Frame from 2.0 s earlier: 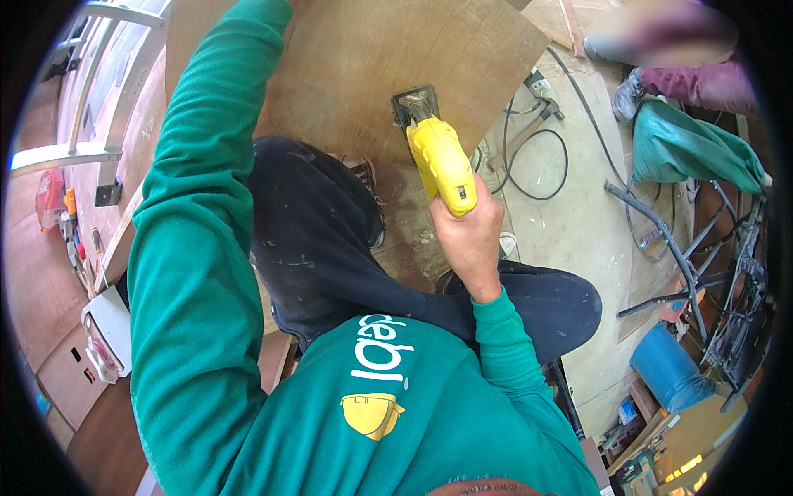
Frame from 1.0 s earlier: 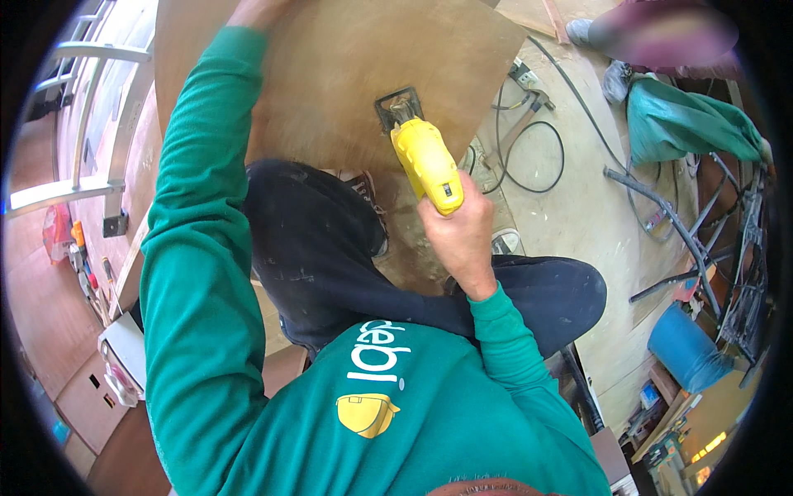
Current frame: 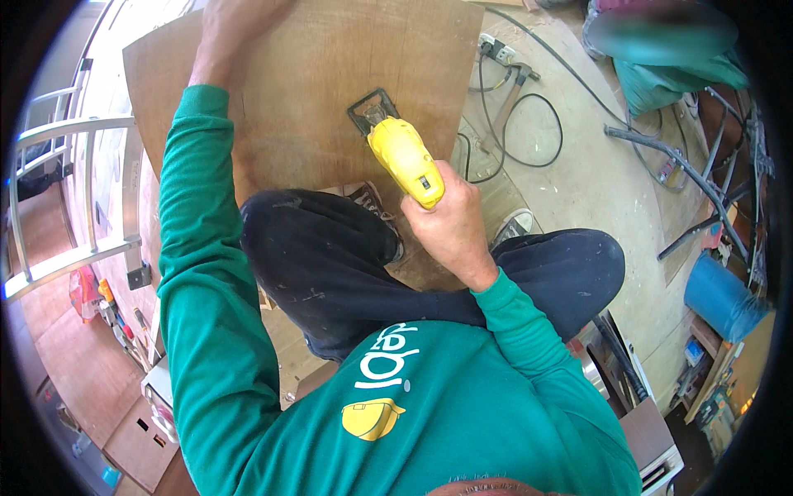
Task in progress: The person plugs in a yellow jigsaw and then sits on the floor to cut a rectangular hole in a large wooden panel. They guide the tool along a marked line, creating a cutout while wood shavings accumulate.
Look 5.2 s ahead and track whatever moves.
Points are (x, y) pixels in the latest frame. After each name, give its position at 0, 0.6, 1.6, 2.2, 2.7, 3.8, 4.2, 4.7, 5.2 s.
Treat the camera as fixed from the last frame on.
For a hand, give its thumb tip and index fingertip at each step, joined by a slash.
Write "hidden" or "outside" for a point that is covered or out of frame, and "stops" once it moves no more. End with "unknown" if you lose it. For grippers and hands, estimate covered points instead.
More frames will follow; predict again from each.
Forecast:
yellow jigsaw: (400, 153) (398, 149) (401, 148) (399, 147) (406, 159) (398, 143) (414, 169) (412, 166) (409, 160)
plywood panel: (307, 89) (305, 87) (310, 122) (310, 117) (308, 112) (305, 106) (309, 107) (307, 100) (305, 98)
right hand: (408, 194)/(425, 183) (406, 190)/(420, 178) (412, 184)/(420, 168) (410, 182)/(419, 166) (417, 195)/(426, 181) (409, 180)/(418, 166) (425, 208)/(433, 193) (421, 205)/(430, 192) (417, 199)/(426, 188)

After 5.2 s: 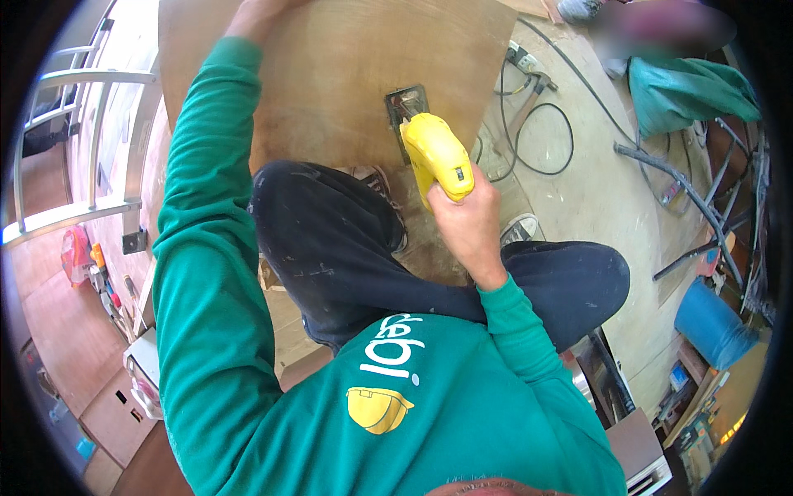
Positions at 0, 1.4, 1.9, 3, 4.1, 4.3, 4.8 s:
plywood panel: (335, 74) (331, 87) (331, 84) (340, 93) stops
right hand: (436, 185)/(445, 176) (441, 177)/(449, 163) (441, 174)/(450, 163) (442, 168)/(449, 158) (442, 165)/(450, 155) (443, 171)/(452, 161) (445, 172)/(453, 155)

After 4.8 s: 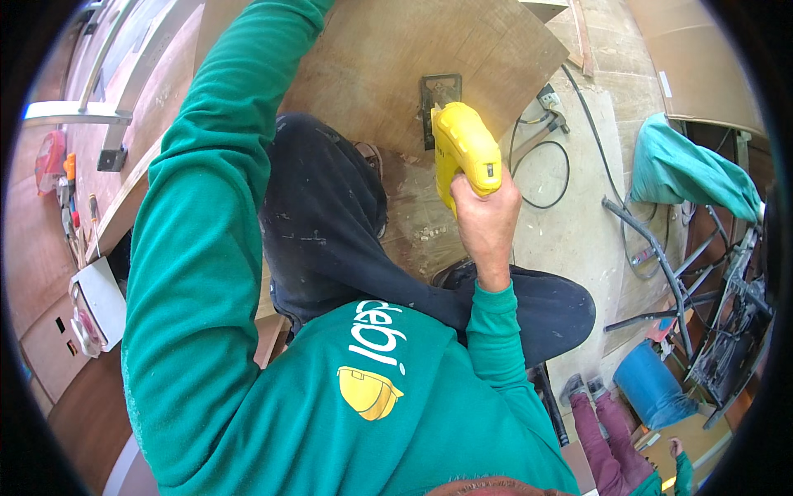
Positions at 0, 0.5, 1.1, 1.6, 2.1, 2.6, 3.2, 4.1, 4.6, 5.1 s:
yellow jigsaw: (461, 144) (462, 140) (462, 137) (463, 134) (464, 128) stops
plywood panel: (378, 64) (378, 61) (376, 57) (377, 57) (379, 56) (380, 52) stops
right hand: (460, 175)/(471, 162) (461, 172)/(473, 160) (463, 169)/(473, 159) (464, 170)/(476, 157) (468, 167)/(479, 157) (469, 170)/(481, 158) (470, 170)/(484, 155) (475, 172)/(490, 146) stops

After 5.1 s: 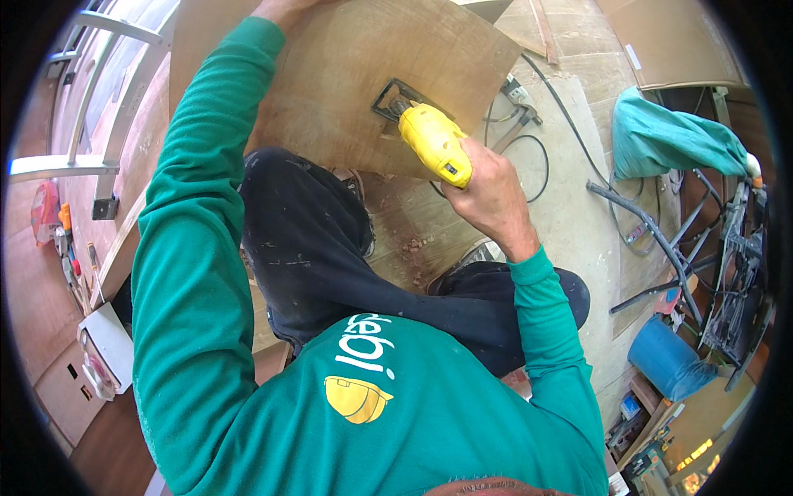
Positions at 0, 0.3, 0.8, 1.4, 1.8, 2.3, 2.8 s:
yellow jigsaw: (429, 136) (432, 139) (509, 186) (556, 197) (559, 201) (568, 202) (569, 210)
plywood panel: (338, 74) (337, 76) (344, 74) (295, 59) (290, 52) (222, 115) (194, 151)
left hand: outside outside outside (170, 64)/(184, 92) (169, 96)/(192, 124) (181, 185)/(168, 185) (164, 55)/(153, 50)
right hand: (446, 177)/(455, 154) (456, 178)/(456, 158) (516, 217)/(520, 204) (562, 221)/(565, 212) (562, 227)/(563, 217) (569, 231)/(571, 221) (566, 237)/(568, 229)

